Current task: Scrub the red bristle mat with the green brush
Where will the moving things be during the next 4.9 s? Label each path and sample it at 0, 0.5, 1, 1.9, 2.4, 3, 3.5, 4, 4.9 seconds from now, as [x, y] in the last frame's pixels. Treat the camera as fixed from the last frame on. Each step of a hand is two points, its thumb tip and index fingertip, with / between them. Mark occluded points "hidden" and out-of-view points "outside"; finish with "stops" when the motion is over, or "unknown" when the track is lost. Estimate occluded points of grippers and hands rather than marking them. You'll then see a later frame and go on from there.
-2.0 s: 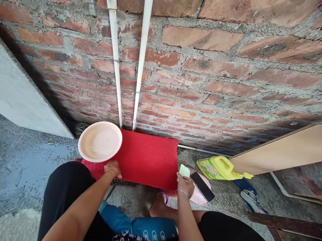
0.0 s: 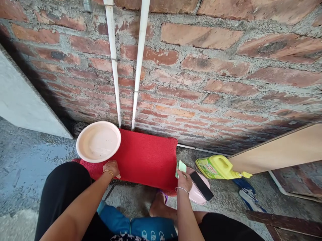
light green scrub brush: [182, 168] [162, 165] [168, 161] [172, 158] [137, 148] [156, 150] [154, 146] [159, 148] [158, 144]
right hand: [178, 169]/[180, 172] [161, 168]/[164, 169] [163, 163]/[166, 165] [166, 160]/[170, 163] [137, 154]/[140, 151] [152, 153]/[156, 154] [152, 151]/[156, 150] [156, 151]/[159, 152] [154, 148]/[158, 148]

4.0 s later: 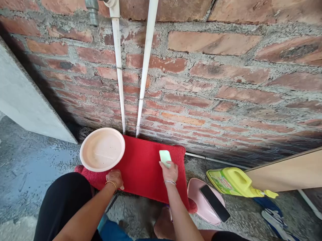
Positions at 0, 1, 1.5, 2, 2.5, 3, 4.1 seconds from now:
light green scrub brush: [165, 158] [164, 154] [153, 149] [163, 151] [147, 144] [168, 150] hidden
right hand: [161, 161]/[165, 162] [160, 157]/[164, 158] [150, 155]/[154, 152] [158, 155]/[163, 155] [146, 149]/[149, 147] [164, 152]/[168, 152] unknown

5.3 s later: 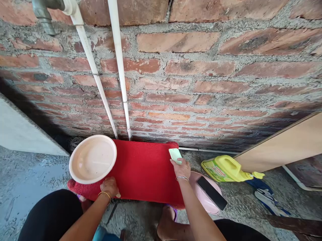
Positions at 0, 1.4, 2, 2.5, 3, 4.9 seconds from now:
light green scrub brush: [176, 156] [163, 158] [168, 164] [159, 164] [144, 158] [128, 166]
left hand: [116, 198]/[113, 183] [117, 199]/[113, 182] [117, 198]/[113, 182] [123, 175]/[119, 171] [101, 169]/[98, 162] [102, 169]/[100, 161]
right hand: [171, 158]/[174, 157] [159, 161]/[164, 162] [164, 167]/[169, 167] [157, 167]/[162, 166] [141, 165]/[145, 162] [126, 174]/[130, 172]

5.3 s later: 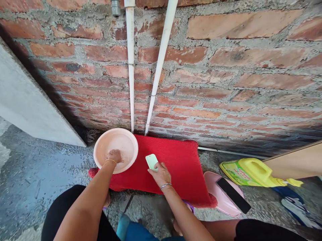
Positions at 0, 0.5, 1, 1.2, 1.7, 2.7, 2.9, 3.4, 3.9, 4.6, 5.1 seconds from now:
light green scrub brush: [152, 162] [182, 167] [152, 170] [175, 173] [160, 178] [191, 184] [165, 166] [187, 167] [141, 152] [141, 145] [194, 153]
left hand: [122, 162]/[118, 153] [123, 161]/[120, 146] stops
right hand: [150, 169]/[154, 169] [176, 172]/[180, 174] [153, 180]/[155, 177] [173, 181]/[177, 182] [161, 188]/[164, 186] [187, 192]/[192, 196] [163, 175]/[167, 175] [181, 170]/[185, 173] [140, 160]/[143, 156] [139, 151]/[141, 148] [189, 155]/[195, 156]

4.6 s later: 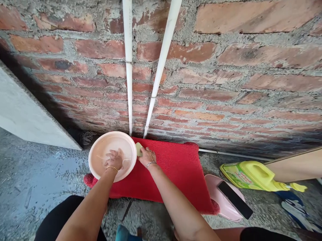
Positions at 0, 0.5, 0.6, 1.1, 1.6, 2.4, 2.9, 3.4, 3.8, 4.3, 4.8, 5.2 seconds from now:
light green scrub brush: [139, 149] [196, 158] [193, 156] [141, 145] [203, 156] [164, 155] [199, 166] [141, 160] [140, 159] [184, 167] [170, 176] [215, 194]
right hand: [137, 156]/[140, 152] [191, 160]/[196, 160] [187, 157]/[192, 158] [142, 152]/[144, 147] [194, 156]/[200, 157] [162, 162]/[166, 157] [192, 168]/[198, 168] [137, 167]/[142, 165] [133, 166]/[139, 162] [178, 171]/[183, 170] [169, 186]/[171, 179] [206, 196]/[210, 194]

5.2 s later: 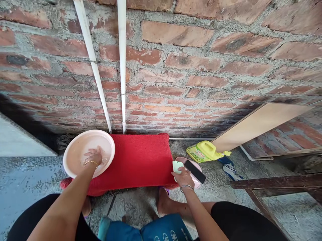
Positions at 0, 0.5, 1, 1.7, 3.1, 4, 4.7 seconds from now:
light green scrub brush: [178, 168] [157, 175] [132, 175] [127, 175] [159, 180] [146, 183] [137, 182]
right hand: [172, 171]/[175, 170] [157, 184]/[158, 178] [132, 185]/[134, 179] [124, 185]/[127, 179] [156, 187]/[158, 184] [150, 194]/[149, 188] [143, 194]/[141, 187]

